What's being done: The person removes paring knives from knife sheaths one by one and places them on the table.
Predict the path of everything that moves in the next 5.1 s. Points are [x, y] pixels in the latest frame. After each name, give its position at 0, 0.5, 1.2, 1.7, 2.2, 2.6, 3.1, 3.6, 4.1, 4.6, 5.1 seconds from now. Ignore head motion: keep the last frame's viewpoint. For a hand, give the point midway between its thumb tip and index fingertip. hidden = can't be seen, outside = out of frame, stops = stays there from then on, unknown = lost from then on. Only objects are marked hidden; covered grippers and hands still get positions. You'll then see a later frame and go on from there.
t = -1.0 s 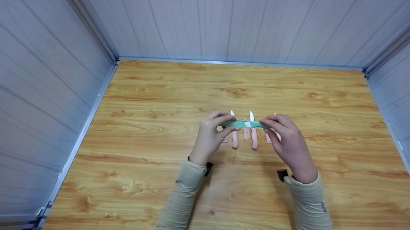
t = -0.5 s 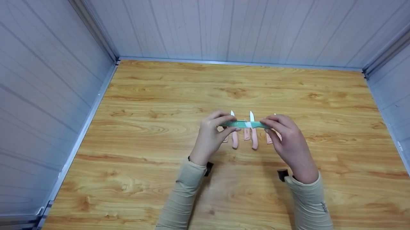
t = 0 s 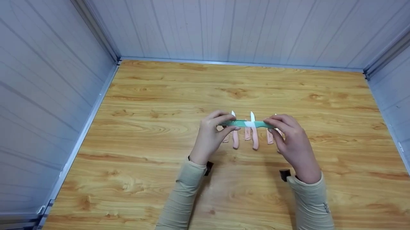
green-handled paring knife: [255, 124] [255, 124] [257, 124] [258, 124] [260, 125] [262, 123] [264, 123] [264, 123] [268, 118] [268, 120] [263, 122]
green knife sheath: [233, 123] [233, 124] [233, 123] [233, 124] [232, 123] [230, 122] [227, 121] [225, 120] [228, 122] [230, 124] [231, 125]
left hand: [236, 122] [236, 122] [236, 122] [236, 123] [235, 122] [232, 121] [229, 120] [227, 118] [230, 121] [233, 123] [234, 123]
right hand: [264, 124] [265, 124] [266, 124] [267, 125] [269, 125] [272, 123] [273, 123] [274, 123] [273, 122] [269, 125] [263, 125]

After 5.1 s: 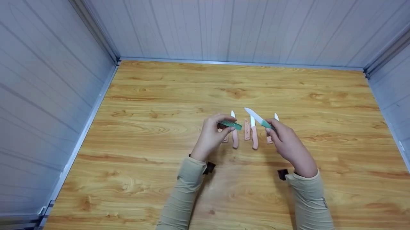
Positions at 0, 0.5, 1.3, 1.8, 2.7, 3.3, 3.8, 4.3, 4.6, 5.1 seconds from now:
green-handled paring knife: [263, 122] [263, 121] [261, 124] [261, 125] [292, 130] [301, 133] stops
green knife sheath: [230, 125] [230, 126] [236, 128] [244, 132] [277, 134] [292, 131] [296, 134] stops
left hand: [233, 123] [230, 124] [233, 125] [241, 128] [274, 130] [289, 127] [293, 131] stops
right hand: [262, 125] [262, 125] [259, 126] [259, 127] [290, 130] [300, 132] [304, 133] stops

